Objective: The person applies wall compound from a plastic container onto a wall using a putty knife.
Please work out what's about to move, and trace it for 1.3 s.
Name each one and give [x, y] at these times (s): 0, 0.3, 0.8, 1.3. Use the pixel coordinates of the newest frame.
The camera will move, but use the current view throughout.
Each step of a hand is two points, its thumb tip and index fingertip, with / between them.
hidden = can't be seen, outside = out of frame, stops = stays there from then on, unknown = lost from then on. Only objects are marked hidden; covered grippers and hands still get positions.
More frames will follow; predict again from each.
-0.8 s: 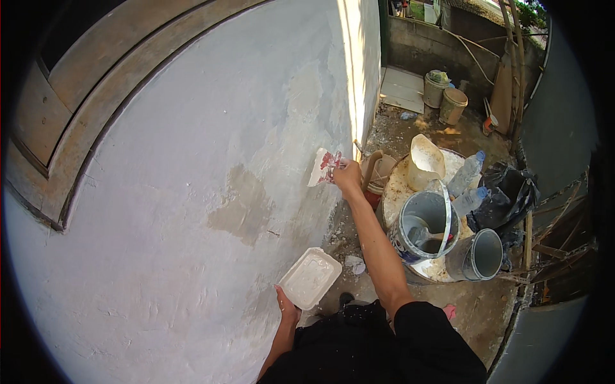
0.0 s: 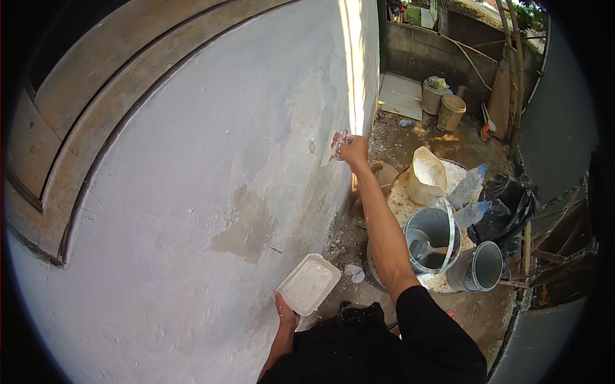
red putty knife: [337, 146] [322, 152] [316, 134] [320, 124]
right hand: [342, 146]/[342, 143] [329, 151]/[326, 148] [321, 134]/[315, 129] [334, 125]/[328, 119]

